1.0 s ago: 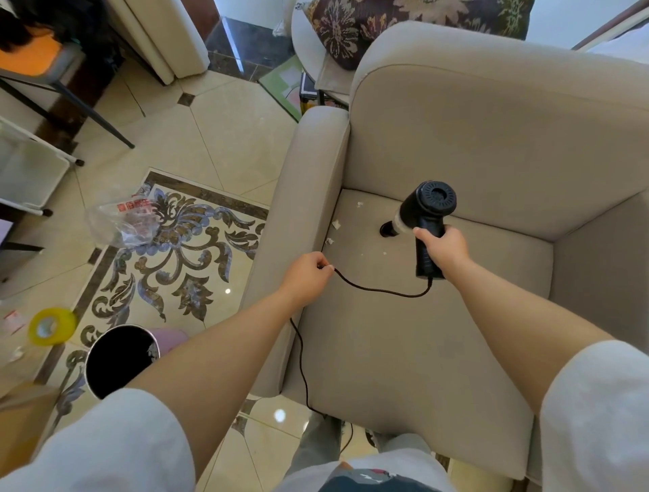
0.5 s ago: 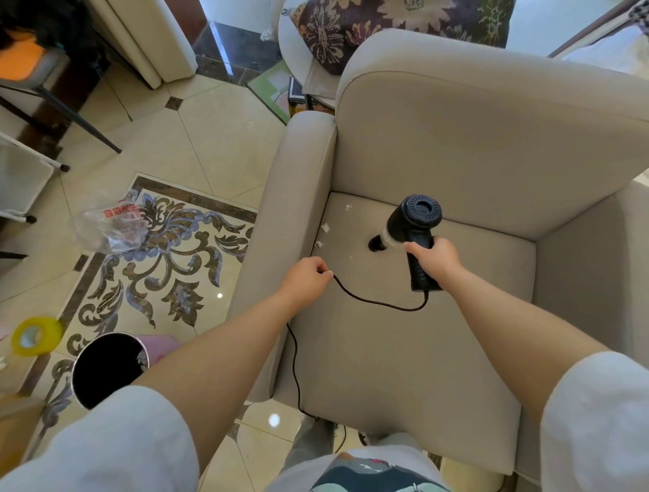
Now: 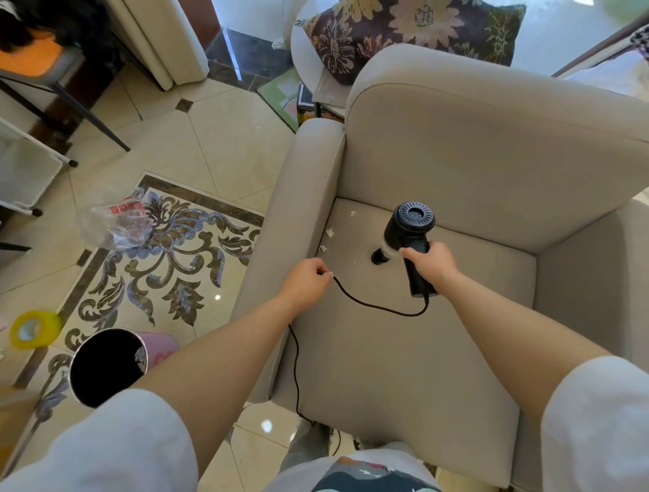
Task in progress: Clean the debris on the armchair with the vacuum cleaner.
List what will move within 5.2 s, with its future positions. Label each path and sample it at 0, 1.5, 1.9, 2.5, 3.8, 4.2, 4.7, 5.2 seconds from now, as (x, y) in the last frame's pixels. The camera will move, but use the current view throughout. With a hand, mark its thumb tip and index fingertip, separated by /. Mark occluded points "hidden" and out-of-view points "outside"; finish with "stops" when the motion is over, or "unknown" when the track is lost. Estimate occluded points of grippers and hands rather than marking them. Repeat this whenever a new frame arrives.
black handheld vacuum cleaner: (408, 229) (358, 197) (351, 205) (348, 214) (384, 259) (465, 304) outside outside
black power cord: (337, 281) (304, 260) (299, 268) (295, 281) (323, 308) (386, 328) (576, 472) outside
left hand: (329, 270)/(328, 279) (294, 251)/(296, 260) (289, 259)/(289, 268) (285, 271)/(287, 279) (315, 296)/(314, 304) (384, 312)/(378, 318) (575, 449)/(568, 462) outside
right hand: (400, 248)/(413, 252) (354, 217)/(366, 217) (348, 226)/(362, 226) (345, 236)/(355, 235) (380, 283)/(393, 283) (453, 329)/(468, 334) outside outside

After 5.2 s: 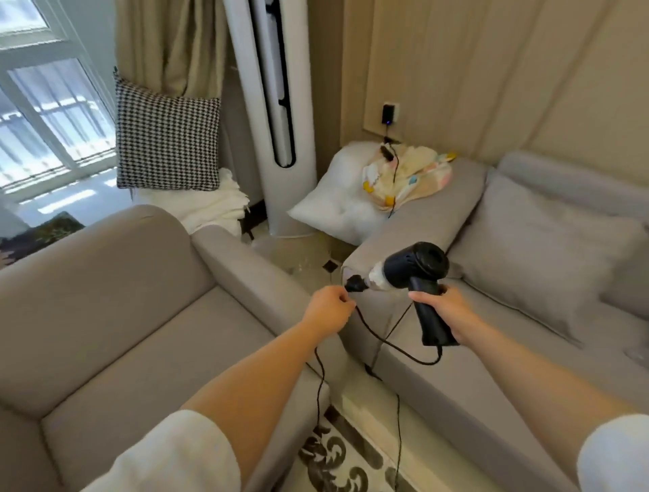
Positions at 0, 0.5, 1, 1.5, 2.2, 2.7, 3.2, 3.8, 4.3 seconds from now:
black handheld vacuum cleaner: (414, 267) (471, 217) (461, 174) (499, 159) (496, 153) (474, 160) (461, 180) stops
black power cord: (358, 309) (399, 228) (399, 177) (445, 165) (453, 169) (432, 165) (426, 180) (419, 184) (419, 186)
left hand: (351, 302)/(347, 312) (392, 219)/(391, 224) (393, 165)/(393, 172) (439, 160)/(440, 163) (448, 165)/(448, 167) (428, 165)/(428, 167) (426, 187)/(425, 186) (416, 190)/(416, 189) (413, 191)/(416, 187)
right hand: (405, 291)/(419, 290) (453, 232)/(465, 241) (446, 189)/(454, 198) (490, 169)/(495, 175) (489, 162)/(494, 169) (466, 164)/(464, 172) (452, 189)/(454, 199) stops

